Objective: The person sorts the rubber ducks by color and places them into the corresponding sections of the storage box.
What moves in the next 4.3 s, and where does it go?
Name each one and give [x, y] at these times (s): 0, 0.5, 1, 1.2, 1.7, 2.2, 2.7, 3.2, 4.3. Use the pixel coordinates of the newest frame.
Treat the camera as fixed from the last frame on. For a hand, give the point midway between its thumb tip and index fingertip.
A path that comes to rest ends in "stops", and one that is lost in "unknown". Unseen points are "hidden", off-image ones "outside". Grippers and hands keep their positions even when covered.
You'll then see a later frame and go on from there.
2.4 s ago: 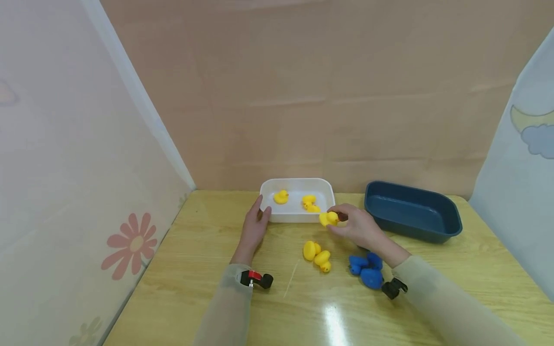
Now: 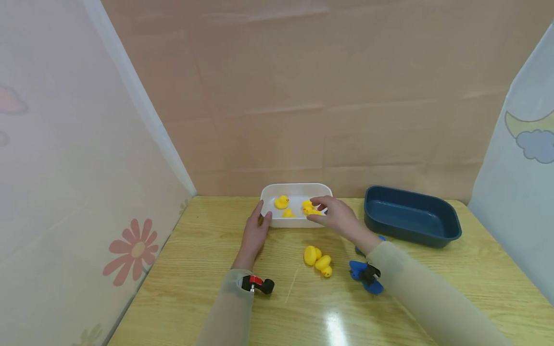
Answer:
yellow rubber duck: [324, 264] [324, 264] [324, 264] [324, 264] [324, 264] [324, 266] [325, 264] [325, 255] [324, 216]
right hand: [314, 211] [320, 231] [326, 251] [327, 258] [328, 266] [327, 271] [328, 271] [329, 259] [327, 220]

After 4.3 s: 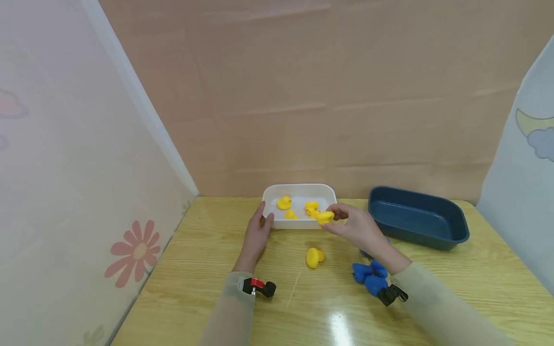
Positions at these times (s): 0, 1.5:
yellow rubber duck: [325, 217] [309, 203]
right hand: [329, 222] [315, 204]

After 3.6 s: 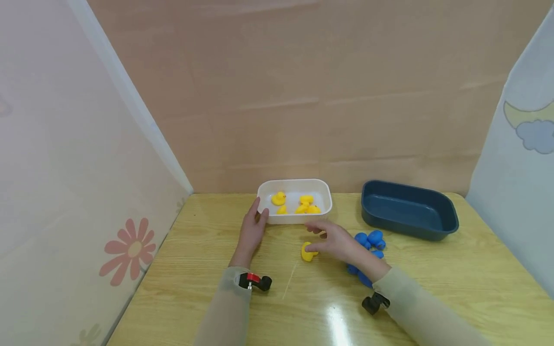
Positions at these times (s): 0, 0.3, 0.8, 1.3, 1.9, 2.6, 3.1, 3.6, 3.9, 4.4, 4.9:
yellow rubber duck: [308, 251] [308, 251] [308, 251] [308, 251] [308, 251] [308, 251] [307, 243] [307, 235] [307, 227] [304, 213] [302, 204]
right hand: [310, 237] [310, 242] [311, 245] [311, 248] [311, 252] [310, 253] [310, 244] [310, 236] [310, 228] [306, 215] [304, 207]

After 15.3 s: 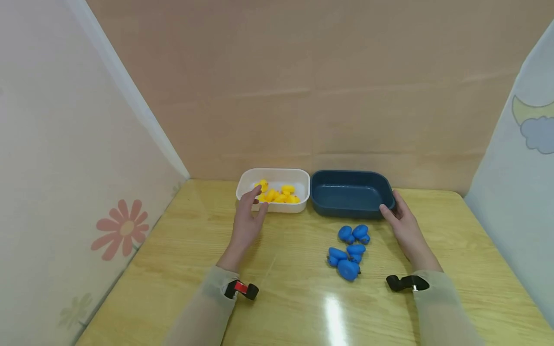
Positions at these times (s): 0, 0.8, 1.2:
left hand: [268, 196] [334, 249] [341, 256]

